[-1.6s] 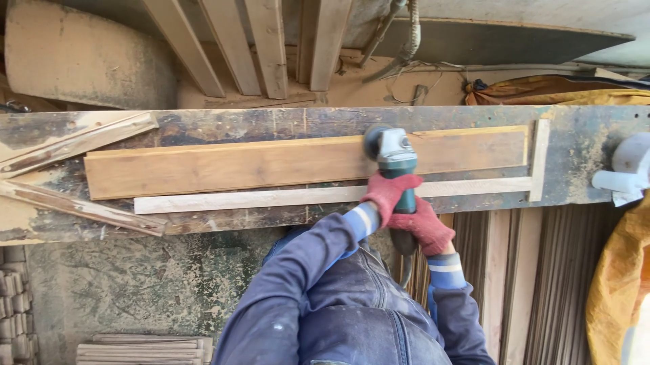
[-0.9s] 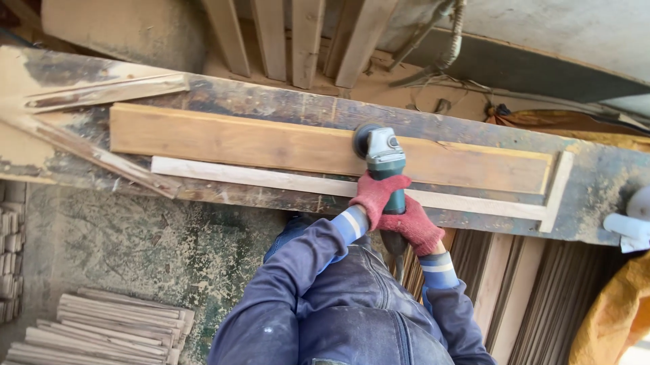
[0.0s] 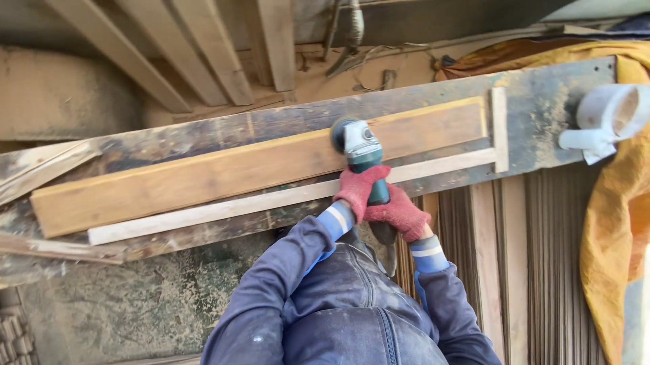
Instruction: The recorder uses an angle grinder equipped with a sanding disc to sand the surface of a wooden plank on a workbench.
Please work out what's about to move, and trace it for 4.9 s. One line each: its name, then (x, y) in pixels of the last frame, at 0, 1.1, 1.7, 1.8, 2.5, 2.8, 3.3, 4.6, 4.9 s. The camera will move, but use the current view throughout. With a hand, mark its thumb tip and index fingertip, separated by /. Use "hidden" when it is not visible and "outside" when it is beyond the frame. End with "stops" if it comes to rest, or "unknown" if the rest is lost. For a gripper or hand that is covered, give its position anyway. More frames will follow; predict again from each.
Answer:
teal and silver angle grinder: (365, 158) (370, 173) (425, 162) (415, 163) (341, 170) (330, 178) (407, 144) (434, 139) (427, 136)
left hand: (388, 167)/(372, 163) (400, 179)/(379, 176) (452, 176)/(428, 166) (440, 177)/(420, 168) (371, 174)/(354, 173) (359, 181)/(342, 182) (435, 154)/(414, 151) (458, 149)/(433, 146) (455, 143)/(427, 143)
right hand: (357, 214)/(368, 194) (379, 230)/(381, 200) (415, 217)/(424, 201) (406, 218)/(415, 200) (353, 230)/(355, 201) (340, 236)/(344, 207) (399, 204)/(407, 184) (429, 192)/(431, 169) (431, 185)/(430, 161)

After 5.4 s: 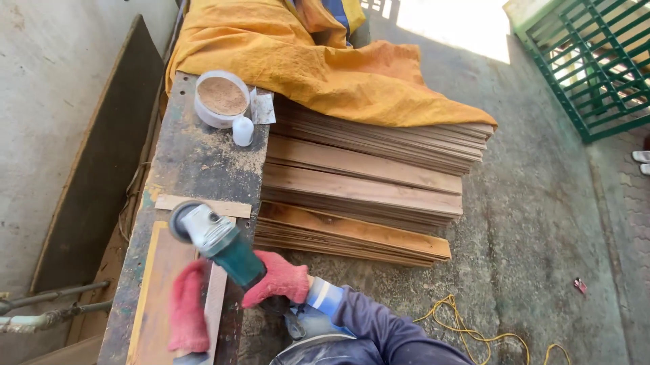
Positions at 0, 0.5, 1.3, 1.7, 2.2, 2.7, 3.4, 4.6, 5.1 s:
teal and silver angle grinder: (223, 243) (275, 259) (203, 275) (195, 288) (188, 311) (188, 303) (185, 315) (204, 251) (203, 251)
long brown wooden plank: (158, 319) (170, 338) outside stops
left hand: (194, 276)/(200, 264) (158, 299)/(158, 300) (226, 264)/(224, 263) (218, 273)/(217, 274) (207, 291)/(209, 291) (208, 285)/(206, 287) (204, 296)/(205, 296) (225, 237)/(222, 240) (222, 238)/(220, 241)
right hand: (248, 304)/(238, 270) (291, 323)/(285, 293) (241, 322)/(235, 290) (240, 330)/(231, 300) (235, 349)/(225, 317) (234, 342)/(226, 312) (235, 355)/(223, 324) (245, 291)/(239, 265) (245, 292)/(239, 266)

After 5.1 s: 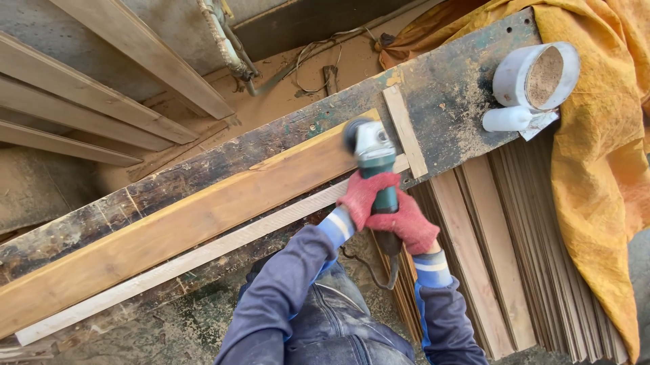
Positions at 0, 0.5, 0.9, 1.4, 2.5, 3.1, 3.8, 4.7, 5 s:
teal and silver angle grinder: (376, 161) (395, 163) (385, 180) (344, 190) (275, 191) (311, 176) (372, 151) (321, 188) (274, 208)
left hand: (404, 175)/(390, 169) (420, 180)/(406, 172) (412, 195)/(396, 187) (377, 196)/(365, 193) (310, 192)/(298, 191) (340, 189)/(331, 183) (393, 165)/(382, 158) (349, 206)/(339, 192) (298, 224)/(294, 214)
right hand: (363, 224)/(375, 200) (378, 222)/(391, 202) (368, 239)/(382, 213) (342, 254)/(351, 219) (286, 254)/(292, 217) (313, 244)/(321, 211) (357, 211)/(370, 188) (312, 256)/(326, 225) (275, 277)/(285, 244)

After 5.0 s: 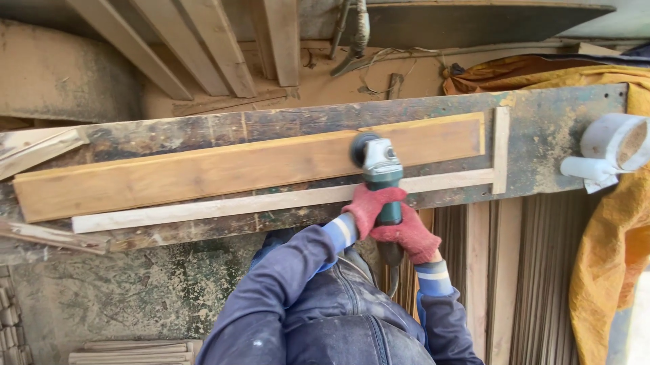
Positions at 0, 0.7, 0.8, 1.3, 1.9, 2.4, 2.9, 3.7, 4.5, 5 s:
teal and silver angle grinder: (383, 174) (352, 168) (342, 171) (322, 178) (305, 178) (298, 162) (349, 173) (366, 172) (185, 190) (188, 187)
left hand: (408, 194)/(395, 186) (371, 183)/(361, 175) (363, 188)/(353, 179) (348, 186)/(340, 179) (329, 184)/(321, 179) (326, 170)/(319, 168) (371, 187)/(360, 175) (380, 186)/(371, 176) (207, 192)/(208, 189) (206, 193)/(212, 187)
right hand: (366, 237)/(377, 211) (335, 224)/(350, 203) (326, 229)/(341, 208) (313, 239)/(327, 211) (297, 234)/(310, 211) (289, 224)/(305, 198) (333, 230)/(348, 208) (345, 224)/(361, 209) (177, 251)/(196, 221) (170, 252)/(198, 226)

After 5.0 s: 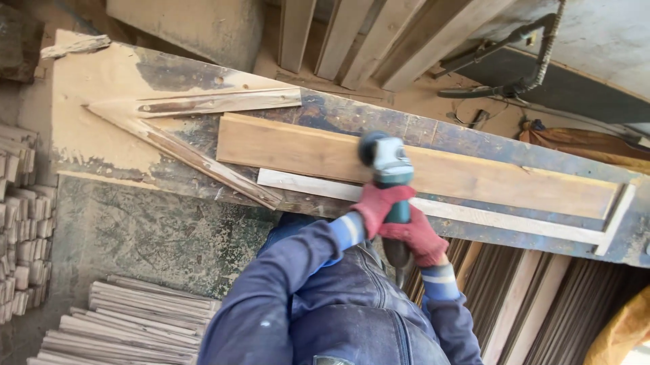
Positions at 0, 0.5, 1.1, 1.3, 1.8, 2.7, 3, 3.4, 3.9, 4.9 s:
teal and silver angle grinder: (392, 176) (385, 191) (276, 156) (330, 164) (282, 147) (379, 174) (342, 175) (275, 169) (362, 182) (457, 187)
left hand: (418, 189)/(404, 182) (407, 208)/(393, 195) (303, 158)/(297, 157) (357, 174)/(348, 169) (308, 152)/(300, 151) (402, 186)/(390, 176) (365, 186)/(355, 175) (302, 172)/(297, 170) (379, 198)/(370, 186) (474, 206)/(456, 193)
right hand: (368, 232)/(382, 213) (363, 244)/(375, 225) (272, 214)/(286, 189) (315, 221)/(329, 204) (271, 208)/(287, 188) (352, 226)/(369, 212) (325, 230)/(339, 210) (274, 226)/(285, 196) (337, 237)/(349, 221) (432, 234)/(442, 216)

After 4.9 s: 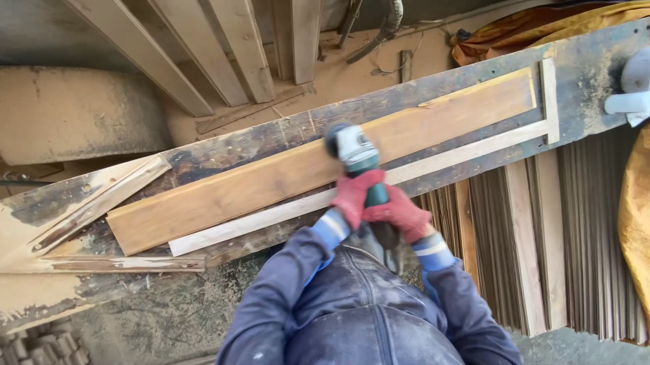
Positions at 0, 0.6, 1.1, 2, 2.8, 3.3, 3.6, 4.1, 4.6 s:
teal and silver angle grinder: (361, 162) (358, 173) (341, 172) (462, 131) (485, 120) (535, 116) (547, 110) (537, 111) (530, 110)
left hand: (385, 171)/(370, 165) (374, 171)/(370, 172) (355, 185)/(356, 176) (491, 132)/(470, 136) (514, 126)/(487, 128) (554, 128)/(533, 124) (570, 122)/(548, 117) (562, 125)/(537, 120) (562, 121)/(536, 119)
right hand: (353, 222)/(361, 196) (370, 224)/(365, 197) (351, 216)/(349, 172) (477, 177)/(465, 154) (496, 165)/(489, 146) (529, 160)/(529, 150) (535, 157)/(531, 145) (530, 155)/(527, 142) (523, 158)/(516, 144)

